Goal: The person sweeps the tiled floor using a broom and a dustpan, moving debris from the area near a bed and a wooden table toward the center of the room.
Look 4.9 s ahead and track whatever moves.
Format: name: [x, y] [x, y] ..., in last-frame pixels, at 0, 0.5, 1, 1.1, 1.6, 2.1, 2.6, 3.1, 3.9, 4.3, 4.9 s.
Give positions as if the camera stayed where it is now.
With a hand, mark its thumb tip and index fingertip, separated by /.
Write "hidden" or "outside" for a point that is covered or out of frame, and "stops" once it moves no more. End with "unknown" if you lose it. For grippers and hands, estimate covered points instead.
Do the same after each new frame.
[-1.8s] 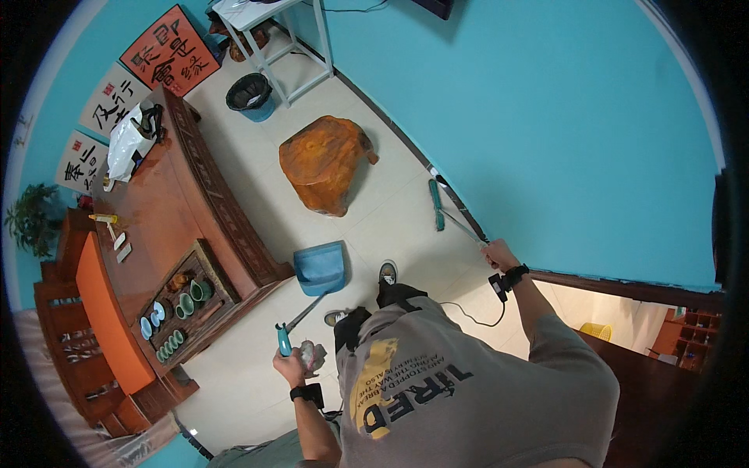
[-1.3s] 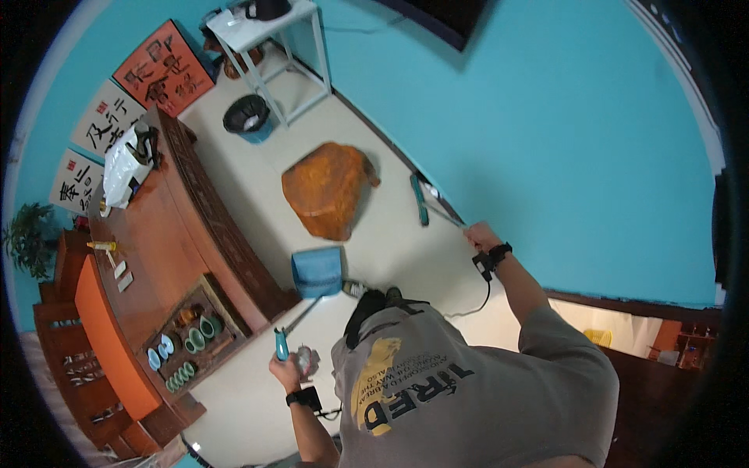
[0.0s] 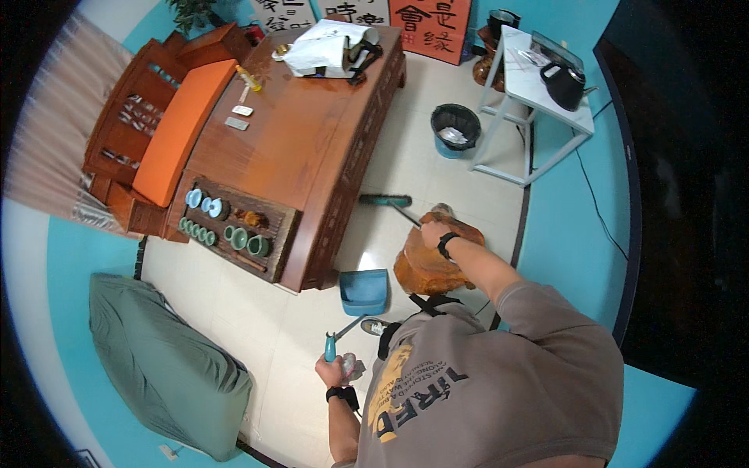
teal broom with metal handle: [397, 208] [372, 267] [402, 232] [402, 235] [395, 241] [389, 246] [379, 268] [377, 260] [385, 255] [406, 217] [447, 166]
blue long-handled dustpan: [363, 296] [356, 297] [359, 285] [360, 280] [347, 271] [329, 279] [316, 273] [311, 270] [314, 270] [330, 256] [359, 193]
crumpled whitish wad: [352, 367] [347, 367] [344, 356] [348, 353] [341, 335] [317, 334] [311, 331] [315, 325] [312, 337] [317, 315] [329, 253]
left hand: [340, 359]/[336, 358] [336, 358]/[333, 361] [333, 347]/[330, 350] [334, 345]/[332, 348] [332, 325]/[327, 326] [309, 321]/[306, 320] [304, 319]/[301, 319] [309, 313]/[304, 312] [306, 325]/[303, 324] [312, 303]/[307, 302] [327, 241]/[321, 238]
right hand: [430, 239]/[435, 239] [424, 277]/[429, 281] [453, 267]/[456, 271] [453, 266]/[456, 269] [453, 270]/[458, 272] [432, 290]/[438, 296] [426, 303]/[436, 312] [434, 303]/[439, 306] [431, 290]/[439, 296] [461, 256]/[467, 266] [459, 206]/[463, 208]

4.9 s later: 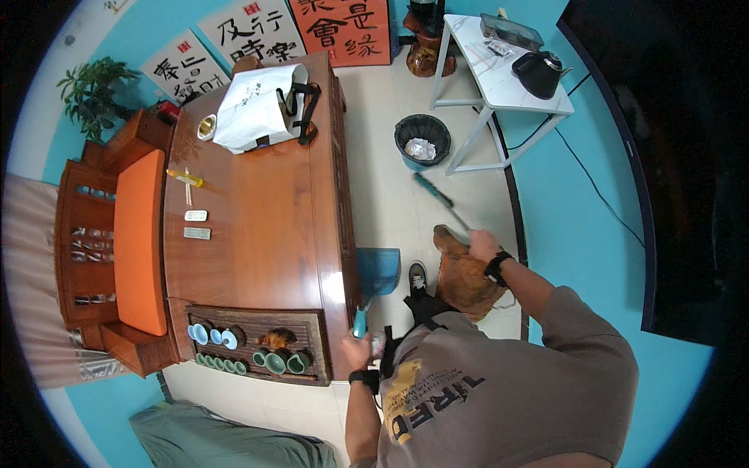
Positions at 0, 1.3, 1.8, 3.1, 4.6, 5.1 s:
teal broom with metal handle: [447, 206] [367, 96] [379, 168] [406, 130] [406, 136] [422, 135]
blue long-handled dustpan: [376, 275] [359, 192] [359, 186] [363, 181] [370, 177] [368, 168]
crumpled whitish wad: [377, 346] [382, 271] [367, 259] hidden [359, 257] [356, 241]
left hand: [369, 337]/[361, 335] [372, 265]/[364, 267] [360, 251]/[353, 252] [355, 246]/[352, 249] [355, 243]/[350, 245] [350, 232]/[345, 231]
right hand: [474, 245]/[477, 244] [401, 109]/[403, 111] [435, 171]/[436, 171] [457, 152]/[461, 161] [446, 171]/[447, 173] [475, 160]/[476, 160]

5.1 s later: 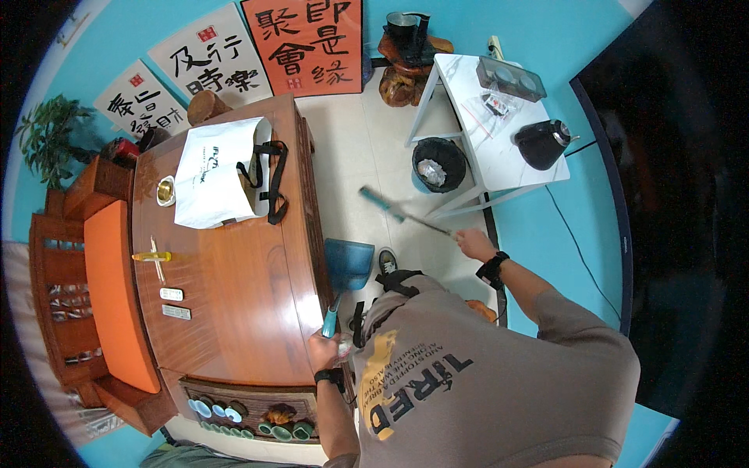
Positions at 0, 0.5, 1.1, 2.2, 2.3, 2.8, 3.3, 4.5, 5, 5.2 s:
teal broom with metal handle: [403, 214] [384, 228] [408, 152] [423, 132] [416, 138] [379, 138] [429, 135] [405, 70] [424, 73] [398, 74]
blue long-handled dustpan: [348, 267] [355, 253] [364, 203] [336, 126] [337, 128] [340, 130] [341, 131] [336, 125] [336, 130] [330, 137]
crumpled whitish wad: [344, 347] [344, 320] [345, 284] [305, 172] [303, 172] [294, 173] [294, 174] [302, 186] [333, 197] [331, 203]
left hand: [337, 339]/[332, 338] [346, 328]/[342, 330] [339, 270]/[336, 272] [304, 160]/[296, 162] [304, 160]/[297, 161] [299, 161]/[292, 159] [296, 162]/[289, 161] [300, 177]/[296, 176] [328, 190]/[321, 192] [325, 196]/[317, 197]
right hand: [459, 243]/[459, 241] [435, 262]/[436, 260] [450, 196]/[449, 195] [446, 173]/[447, 172] [439, 179]/[440, 178] [429, 177]/[434, 175] [437, 155]/[442, 161] [416, 60]/[420, 62] [428, 66]/[434, 69] [410, 78]/[414, 77]

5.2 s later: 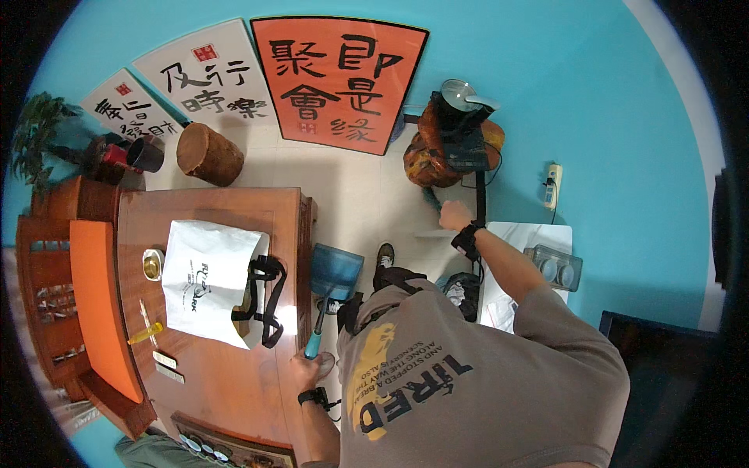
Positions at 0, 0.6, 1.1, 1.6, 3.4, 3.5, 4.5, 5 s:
teal broom with metal handle: [434, 202] [357, 265] [372, 180] [363, 234] [291, 149] [284, 146] [263, 134] [313, 167]
blue long-handled dustpan: [335, 275] [327, 281] [333, 261] [326, 254] [313, 229] [314, 228] [311, 228] [305, 241]
crumpled whitish wad: [325, 364] [321, 358] [333, 349] [335, 326] [346, 322] [346, 323] [354, 309] [335, 316]
left hand: [320, 357]/[313, 350] [319, 352]/[315, 347] [331, 338]/[323, 337] [330, 319]/[321, 317] [340, 317]/[335, 323] [339, 317]/[334, 323] [346, 304]/[340, 311] [332, 311]/[324, 313]
right hand: [445, 216]/[451, 213] [419, 280]/[418, 276] [425, 207]/[425, 203] [437, 243]/[430, 239] [355, 101]/[347, 105] [345, 98]/[336, 102] [322, 101]/[312, 102] [386, 150]/[390, 148]

